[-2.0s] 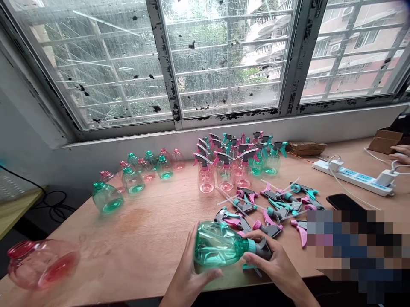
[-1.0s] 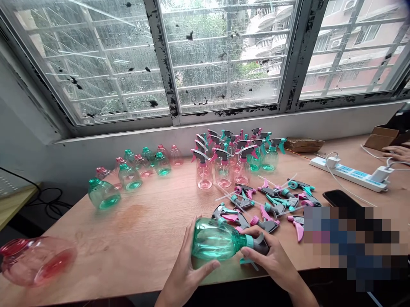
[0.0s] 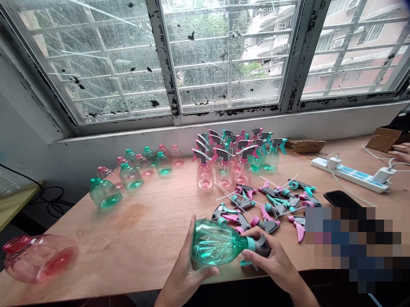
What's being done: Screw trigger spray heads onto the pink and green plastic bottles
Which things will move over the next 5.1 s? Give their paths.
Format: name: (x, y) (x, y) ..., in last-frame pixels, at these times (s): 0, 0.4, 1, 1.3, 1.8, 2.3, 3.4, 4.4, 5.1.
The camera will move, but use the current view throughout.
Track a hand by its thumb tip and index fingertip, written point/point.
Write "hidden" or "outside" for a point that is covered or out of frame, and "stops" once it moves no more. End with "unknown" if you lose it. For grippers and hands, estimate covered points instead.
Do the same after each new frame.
left hand: (217, 264)/(194, 216) (214, 259)/(195, 217) (209, 252)/(194, 217) (216, 264)/(194, 217) (216, 259)/(196, 216) (215, 254)/(196, 215) (216, 263)/(196, 218) (212, 256)/(197, 218) (215, 257)/(197, 217)

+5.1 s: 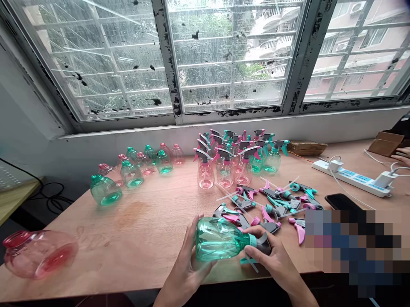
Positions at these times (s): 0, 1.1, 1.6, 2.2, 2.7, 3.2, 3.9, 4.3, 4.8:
left hand: (215, 257)/(199, 216) (216, 259)/(198, 217) (218, 262)/(196, 216) (214, 256)/(195, 216) (216, 255)/(195, 217) (216, 260)/(196, 217) (218, 264)/(197, 217) (214, 256)/(197, 217) (216, 262)/(199, 218)

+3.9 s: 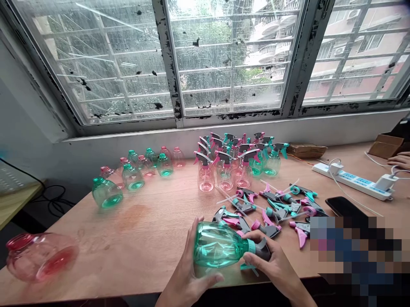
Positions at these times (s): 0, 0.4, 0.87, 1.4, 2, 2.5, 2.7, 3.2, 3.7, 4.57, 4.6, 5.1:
green plastic bottle: (218, 245) (218, 244) (218, 244) (219, 241) (218, 241) (217, 245) (217, 242) (221, 242) (220, 222) (188, 199) (188, 200) (189, 202)
gray and teal spray head: (261, 250) (260, 250) (259, 250) (260, 248) (259, 248) (260, 251) (261, 252) (263, 251) (263, 236) (231, 225) stops
left hand: (218, 268)/(197, 220) (215, 259)/(197, 220) (216, 265)/(199, 221) (217, 264)/(195, 219) (217, 260)/(198, 219) (220, 267)/(199, 219) (218, 261)/(198, 219) (207, 251)/(201, 222) (202, 240)/(200, 213) (178, 204)/(177, 188) (178, 201)/(177, 190) (189, 225)/(165, 194)
right hand: (245, 253)/(242, 241) (245, 252)/(243, 241) (245, 253)/(242, 241) (244, 251)/(242, 239) (243, 250)/(241, 239) (243, 254)/(242, 246) (244, 254)/(242, 246) (246, 251)/(245, 241) (249, 233)/(248, 230) (216, 222)/(217, 212) (215, 223)/(215, 214) (220, 208)/(221, 216)

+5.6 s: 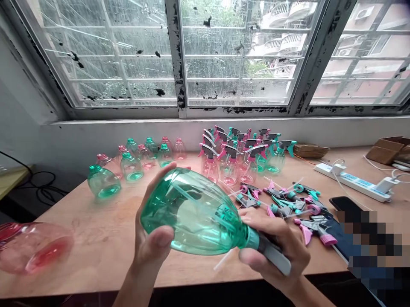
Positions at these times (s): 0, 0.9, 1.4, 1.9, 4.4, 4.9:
green plastic bottle: (192, 213) (303, 172) (272, 170) hidden (269, 171) (269, 171)
gray and teal spray head: (269, 251) (351, 174) (296, 164) hidden (284, 154) (284, 154)
green plastic bottle: (104, 182) (104, 182) (104, 182) (104, 182) (147, 201) (191, 228)
left hand: (169, 223)/(178, 172) (111, 206)/(164, 179) (189, 222)/(197, 210) (194, 245)/(203, 216) (156, 188)/(152, 176) (200, 226)/(192, 199)
right hand: (243, 256)/(244, 222) (323, 164)/(331, 174) (281, 159)/(287, 166) unknown

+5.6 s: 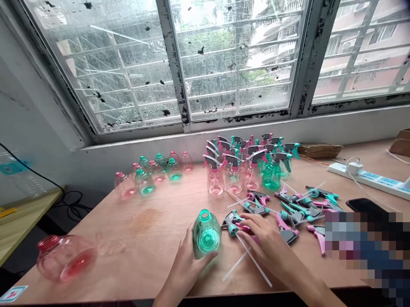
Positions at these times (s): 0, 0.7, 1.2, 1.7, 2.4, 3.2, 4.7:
green plastic bottle: (206, 235) (203, 231) (212, 243) (217, 248) (222, 252) (228, 258) (228, 261)
gray and teal spray head: (231, 222) (241, 212) (315, 211) (286, 225) (271, 242) (276, 248) (275, 248)
left hand: (215, 250)/(201, 220) (208, 245)/(193, 216) (214, 256)/(200, 218) (216, 262)/(200, 218) (220, 271)/(203, 219) (221, 280)/(205, 224) (221, 287)/(206, 227)
right hand: (240, 231)/(235, 227) (246, 227)/(242, 218) (293, 217)/(294, 214) (270, 235)/(267, 223) (258, 252)/(253, 244) (258, 255)/(254, 244) (257, 255)/(253, 242)

